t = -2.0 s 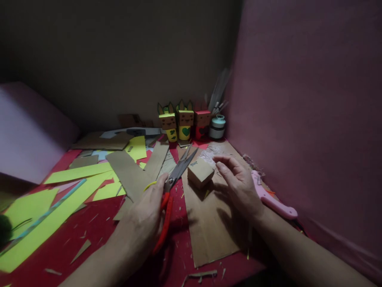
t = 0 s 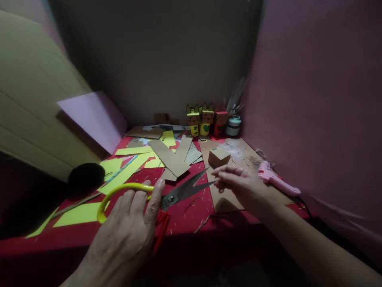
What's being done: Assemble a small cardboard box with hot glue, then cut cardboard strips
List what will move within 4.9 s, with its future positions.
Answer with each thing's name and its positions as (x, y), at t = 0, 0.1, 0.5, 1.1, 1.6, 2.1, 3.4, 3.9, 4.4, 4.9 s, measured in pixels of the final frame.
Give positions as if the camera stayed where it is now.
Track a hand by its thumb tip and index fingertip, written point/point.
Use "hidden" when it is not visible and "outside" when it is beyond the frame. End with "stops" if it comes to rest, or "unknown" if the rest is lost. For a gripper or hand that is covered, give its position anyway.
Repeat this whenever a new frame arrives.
scissors with yellow and red handles: (164, 203) (163, 208) (169, 213) (169, 205) (175, 204) (173, 205) (175, 207) (151, 195) (139, 178) (130, 166)
left hand: (143, 210)/(163, 179) (141, 215)/(162, 183) (143, 220)/(169, 191) (145, 216)/(166, 187) (152, 214)/(174, 186) (156, 215)/(171, 189) (158, 217)/(175, 191) (138, 209)/(153, 182) unknown
right hand: (215, 177)/(211, 177) (210, 178)/(205, 175) (197, 203)/(201, 198) (205, 188)/(206, 189) (204, 193)/(207, 192) (208, 186)/(209, 189) (200, 201)/(202, 199) (215, 197)/(213, 197) (174, 246)/(173, 208) (188, 180)/(186, 184)

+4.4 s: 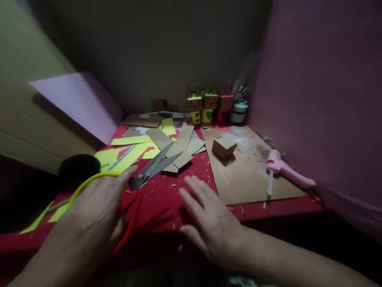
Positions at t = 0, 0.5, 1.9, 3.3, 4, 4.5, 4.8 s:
scissors with yellow and red handles: (135, 171) (126, 157) (124, 153) stops
long wide cardboard strip: (167, 146) (167, 146) (183, 143) (169, 144) (148, 125) stops
long cardboard strip: (182, 142) (182, 142) hidden (176, 144) (159, 122) stops
short cardboard strip: hidden hidden hidden (187, 142) (175, 147) (167, 136) (164, 135)
small creased cardboard piece: (196, 144) (196, 144) (196, 144) (196, 144) (196, 144) (196, 144) (188, 140)
right hand: (176, 243)/(175, 202) (190, 172)/(188, 176) (180, 142)/(180, 140) unknown

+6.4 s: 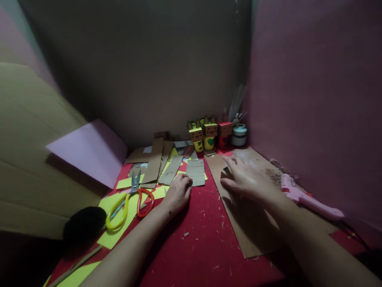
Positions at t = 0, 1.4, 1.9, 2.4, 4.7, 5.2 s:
small cardboard box: (230, 175) (243, 171) stops
large printed cardboard sheet: (33, 151) hidden hidden (155, 135) (93, 241) (120, 238)
right hand: (224, 177)/(221, 158) (210, 220)/(201, 223) (208, 225)/(196, 227) (287, 172)/(239, 161) (270, 241)/(231, 212) (272, 216)/(244, 208)

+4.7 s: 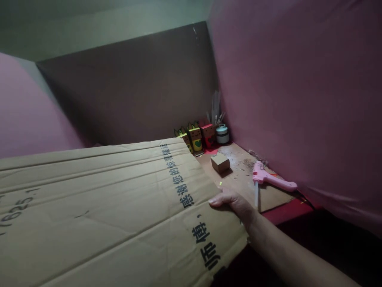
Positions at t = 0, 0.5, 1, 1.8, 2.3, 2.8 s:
large printed cardboard sheet: (101, 215) (119, 219) (144, 183) (167, 145) (149, 162) (137, 172)
right hand: (213, 206)/(195, 193) (222, 191)/(208, 190) (224, 177)/(210, 176) (175, 207)/(165, 189) (189, 179)/(193, 167) (194, 193)/(187, 175)

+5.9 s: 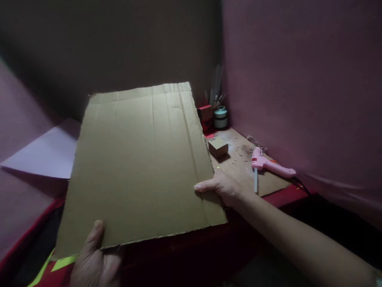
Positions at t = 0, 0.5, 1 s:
large printed cardboard sheet: (142, 166) (144, 165) (156, 145)
right hand: (196, 192)/(188, 167) (195, 190)/(189, 175) (203, 176)/(199, 166)

